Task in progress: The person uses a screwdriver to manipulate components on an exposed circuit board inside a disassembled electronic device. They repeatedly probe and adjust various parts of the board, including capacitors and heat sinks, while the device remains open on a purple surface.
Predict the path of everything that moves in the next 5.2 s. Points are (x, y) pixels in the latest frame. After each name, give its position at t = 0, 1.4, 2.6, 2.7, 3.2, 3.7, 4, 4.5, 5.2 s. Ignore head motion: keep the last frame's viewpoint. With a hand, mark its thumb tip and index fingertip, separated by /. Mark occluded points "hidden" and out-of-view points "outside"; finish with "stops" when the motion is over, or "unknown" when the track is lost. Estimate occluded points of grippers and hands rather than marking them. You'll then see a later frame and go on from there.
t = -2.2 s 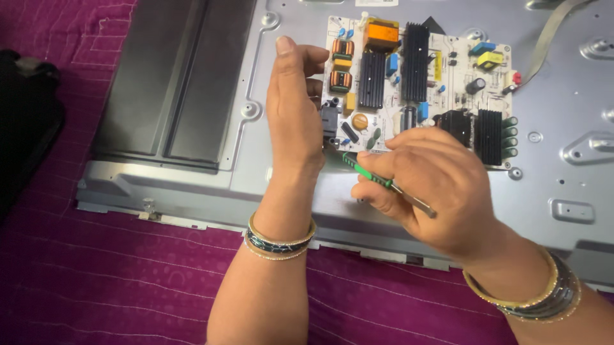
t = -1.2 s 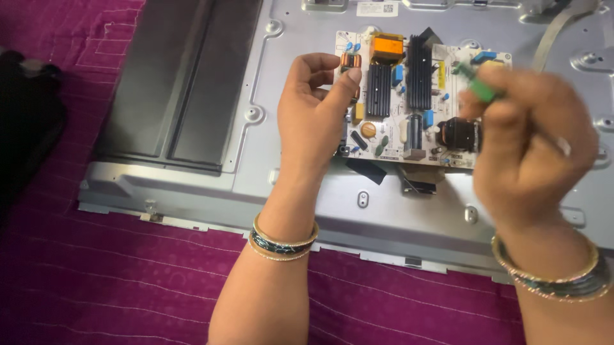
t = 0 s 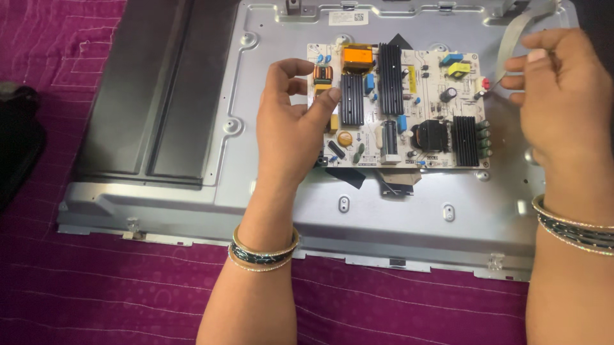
white power supply circuit board: (397, 107) (404, 126) (404, 130) (404, 130) (405, 128) (409, 124) (413, 126) stops
green-handled screwdriver-like pry tool: (539, 55) (546, 51) (437, 101) (436, 100) (434, 108) (397, 123) (392, 126) (391, 116) (387, 104)
left hand: (335, 91)/(308, 71) (338, 94)/(313, 69) (333, 92)/(312, 75) (333, 91)/(311, 74) (314, 83)/(321, 69) (321, 89)/(322, 63) (326, 91)/(324, 63) stops
right hand: (535, 52)/(530, 44) (506, 73)/(523, 58) (438, 90)/(429, 101) (434, 90)/(424, 99) (434, 106)/(414, 93) (397, 128)/(383, 106) (380, 132)/(377, 106) (386, 125)/(382, 101) (392, 117)/(395, 99)

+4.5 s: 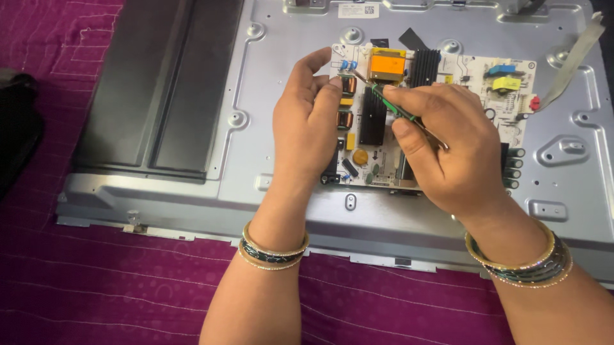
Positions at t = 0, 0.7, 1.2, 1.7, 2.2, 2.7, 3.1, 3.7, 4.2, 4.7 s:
green-handled screwdriver-like pry tool: (400, 110) (396, 98) (406, 99) (402, 95) (405, 91) (396, 95) (396, 95) (395, 94) (445, 67) (452, 102)
left hand: (333, 82)/(329, 54) (333, 82)/(329, 52) (332, 84)/(329, 54) (334, 84)/(330, 54) (333, 83)/(329, 51) (334, 83)/(329, 48) (335, 84)/(329, 49) (335, 84)/(329, 52) (337, 83)/(329, 53) (362, 100)/(323, 57)
right hand: (395, 119)/(392, 94) (400, 111)/(405, 92) (411, 111)/(414, 95) (411, 109)/(413, 93) (410, 109)/(412, 90) (401, 110)/(403, 94) (402, 109)/(404, 92) (404, 106)/(406, 89) (455, 80)/(452, 61) (450, 113)/(459, 88)

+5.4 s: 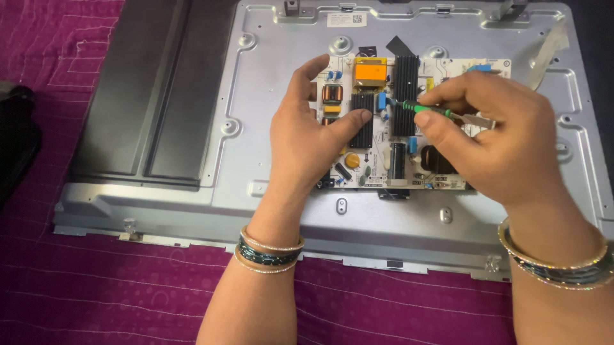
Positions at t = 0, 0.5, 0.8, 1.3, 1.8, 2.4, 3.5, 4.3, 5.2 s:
green-handled screwdriver-like pry tool: (436, 112) (458, 100) (450, 109) (444, 120) (464, 116) (438, 123) (437, 109) (437, 105) (442, 109)
right hand: (422, 115)/(429, 101) (445, 93)/(438, 91) (431, 101)/(431, 99) (427, 114)/(426, 112) (444, 111)/(440, 109) (413, 118)/(421, 116) (429, 109)/(427, 105) (425, 107)/(427, 100) (433, 117)/(426, 106)

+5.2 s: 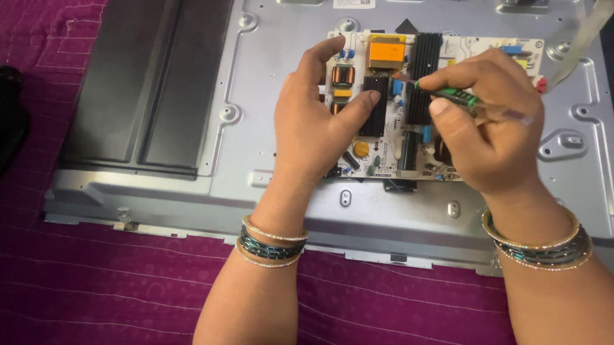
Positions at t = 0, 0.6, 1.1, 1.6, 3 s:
green-handled screwdriver-like pry tool: (451, 95) (469, 89) (467, 89) (455, 91) (456, 81)
left hand: (372, 98)/(338, 43) (379, 100)/(347, 43) (378, 101)/(347, 45) (378, 100)/(347, 40) (365, 98)/(339, 55)
right hand: (442, 103)/(435, 91) (462, 94)/(454, 90) (463, 94)/(450, 88) (448, 96)/(437, 84) (447, 78)/(436, 72)

